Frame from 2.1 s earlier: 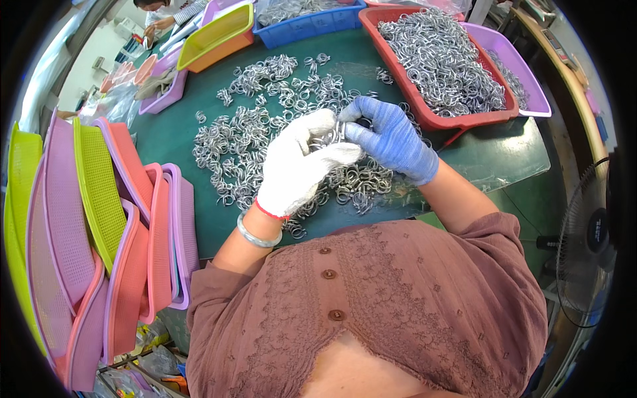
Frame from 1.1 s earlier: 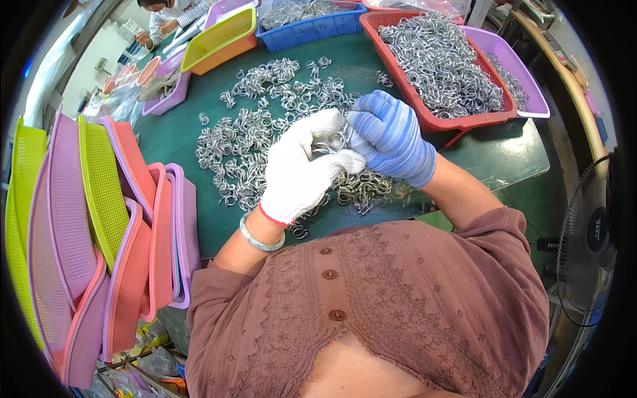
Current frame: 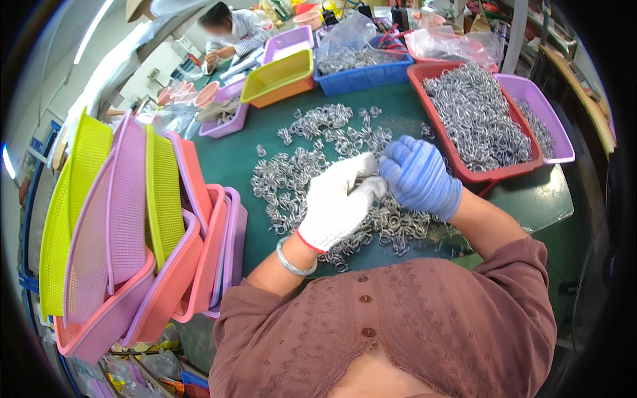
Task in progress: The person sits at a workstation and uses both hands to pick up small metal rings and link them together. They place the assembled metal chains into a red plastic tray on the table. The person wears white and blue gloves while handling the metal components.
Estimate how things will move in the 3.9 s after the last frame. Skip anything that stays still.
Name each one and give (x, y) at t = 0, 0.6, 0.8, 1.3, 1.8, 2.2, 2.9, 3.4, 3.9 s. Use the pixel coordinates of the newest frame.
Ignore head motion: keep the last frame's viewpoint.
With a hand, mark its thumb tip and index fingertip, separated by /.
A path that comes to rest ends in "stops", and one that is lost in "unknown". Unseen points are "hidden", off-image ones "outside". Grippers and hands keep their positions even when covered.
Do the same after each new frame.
bunch of small metal rings: (376, 171) (379, 170) (380, 168) (371, 159) (375, 160) hidden hidden hidden hidden
left hand: (378, 187)/(374, 167) (373, 160)/(381, 161) (372, 161)/(375, 163) (366, 163)/(365, 143) (368, 160)/(364, 144) (377, 158)/(378, 146) (379, 160)/(382, 149) (393, 172)/(376, 162) (382, 175)/(375, 174)
right hand: (387, 177)/(387, 166) (389, 170)/(386, 162) (383, 164)/(376, 157) (382, 165)/(372, 152) (380, 162)/(378, 163) (383, 165)/(377, 158) (389, 163)/(390, 161) (384, 168)/(387, 158) (389, 165)/(387, 162)

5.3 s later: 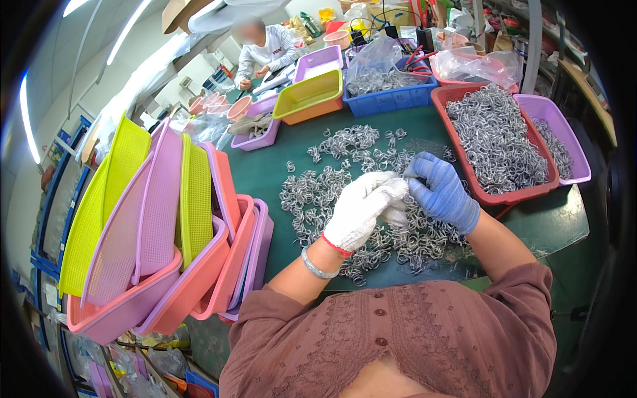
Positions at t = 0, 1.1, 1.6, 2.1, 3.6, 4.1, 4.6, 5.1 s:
bunch of small metal rings: (406, 185) (397, 175) (394, 177) (390, 177) (397, 188) (416, 191) (430, 189) (417, 198)
small silver ring piece: hidden hidden hidden hidden (410, 171) (423, 174) (442, 174) (556, 144)
left hand: (397, 185)/(401, 182) (376, 167)/(394, 165) (376, 173)/(392, 165) (374, 168)/(385, 159) (380, 176)/(395, 173) (409, 177)/(420, 172) (424, 178)/(434, 173) (417, 177)/(427, 181)
right hand: (409, 182)/(408, 178) (406, 177)/(406, 169) (401, 180)/(402, 171) (397, 183)/(395, 172) (413, 176)/(413, 177) (428, 177)/(431, 176) (448, 175)/(451, 171) (556, 144)/(555, 146)

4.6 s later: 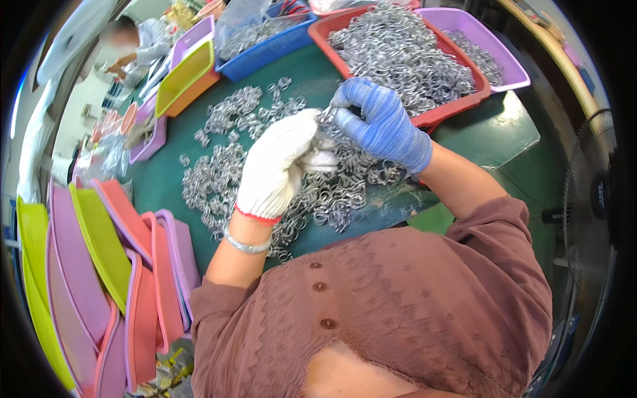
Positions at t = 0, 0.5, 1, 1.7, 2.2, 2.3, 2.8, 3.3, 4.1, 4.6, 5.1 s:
bunch of small metal rings: (317, 137) (306, 152) (312, 155) (308, 156) (307, 156) (307, 154) (303, 159) (292, 168) (289, 170) (279, 165) (266, 168)
small silver ring piece: (327, 114) (478, 47) (486, 68) (473, 68) (486, 53) (493, 55) (457, 59) (425, 66) hidden hidden hidden
left hand: (303, 128)/(317, 117) (297, 128)/(314, 127) (301, 134)/(317, 131) (297, 136)/(312, 132) (297, 135)/(314, 134) (296, 135)/(312, 130) (294, 139)/(310, 138) (280, 152)/(296, 150) (269, 154)/(294, 149) (255, 153)/(284, 137) (241, 164)/(264, 144)
right hand: (335, 114)/(339, 107) (478, 47)/(476, 50) (486, 67)/(489, 68) (474, 73)/(473, 70) (484, 53)/(480, 53) (490, 54)/(490, 47) (461, 69)/(444, 28) (418, 80)/(410, 37) (408, 67)/(415, 27) (293, 159)/(288, 148) (278, 176)/(263, 154)

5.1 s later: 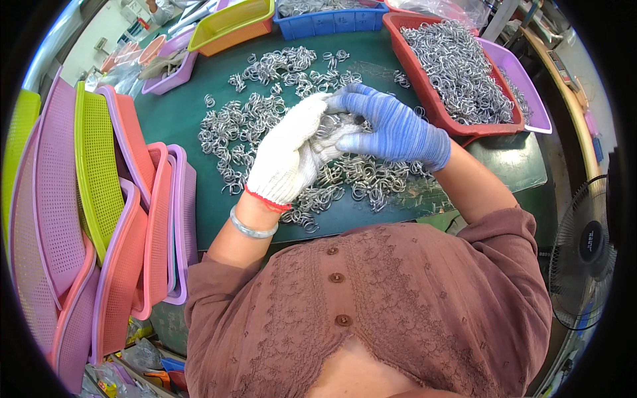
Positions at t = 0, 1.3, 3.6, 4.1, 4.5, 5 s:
left hand: (307, 111)/(331, 100) (311, 103)/(342, 118) (345, 144)/(328, 99) (352, 142)/(342, 105) (348, 146)/(346, 126) (333, 140)/(323, 97)
right hand: (342, 135)/(330, 110) (335, 121)/(327, 107) (343, 129)/(338, 120) (342, 133)/(340, 123) (345, 129)/(342, 118) (344, 122)/(342, 114)

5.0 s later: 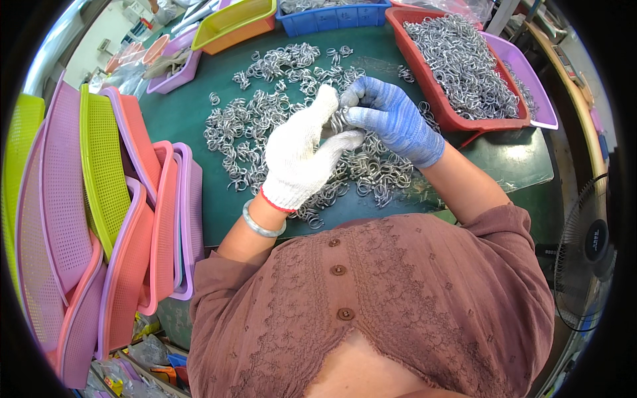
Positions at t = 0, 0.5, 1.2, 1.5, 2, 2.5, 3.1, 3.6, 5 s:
bunch of small metal rings: (337, 119) (331, 117) (313, 118) (321, 124) (332, 102) (332, 103) (342, 103) hidden hidden
left hand: (337, 136)/(326, 93) (331, 134)/(327, 95) (324, 125)/(317, 99) (306, 103)/(334, 106) (307, 78)/(369, 101) (308, 86)/(360, 93) (320, 91)/(354, 98) (294, 88)/(336, 104) (250, 108)/(283, 115)
right hand: (348, 117)/(345, 109) (344, 121)/(342, 115) (382, 105)/(375, 99) (507, 55)/(507, 47) (434, 73)/(425, 46) (343, 113)/(325, 92) (350, 105)/(332, 96) (430, 50)/(416, 33) (312, 103)/(314, 99)

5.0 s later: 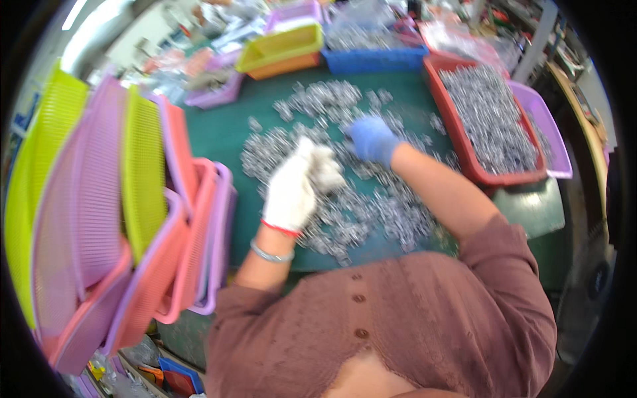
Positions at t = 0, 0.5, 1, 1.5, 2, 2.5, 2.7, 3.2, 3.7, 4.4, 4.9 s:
linked metal rings: hidden hidden (389, 157) (370, 162) (369, 148) (358, 139) (360, 143) hidden hidden hidden hidden
left hand: (296, 143)/(326, 154) (323, 149)/(330, 146) (385, 172)/(387, 153) (375, 185)/(371, 143) (374, 164)/(370, 126) (366, 151)/(363, 127) (363, 156)/(360, 127) (347, 164)/(340, 150) (341, 150)/(331, 151) (339, 159)/(346, 138) (333, 151)/(337, 130)
right hand: (349, 143)/(351, 139) (347, 135)/(349, 132) (380, 167)/(381, 155) (371, 169)/(361, 164) (371, 150)/(369, 148) (364, 145)/(358, 145) (368, 143)/(370, 141) (432, 105)/(430, 90) (373, 127)/(369, 121) (374, 118)/(363, 110) (364, 129)/(358, 121)

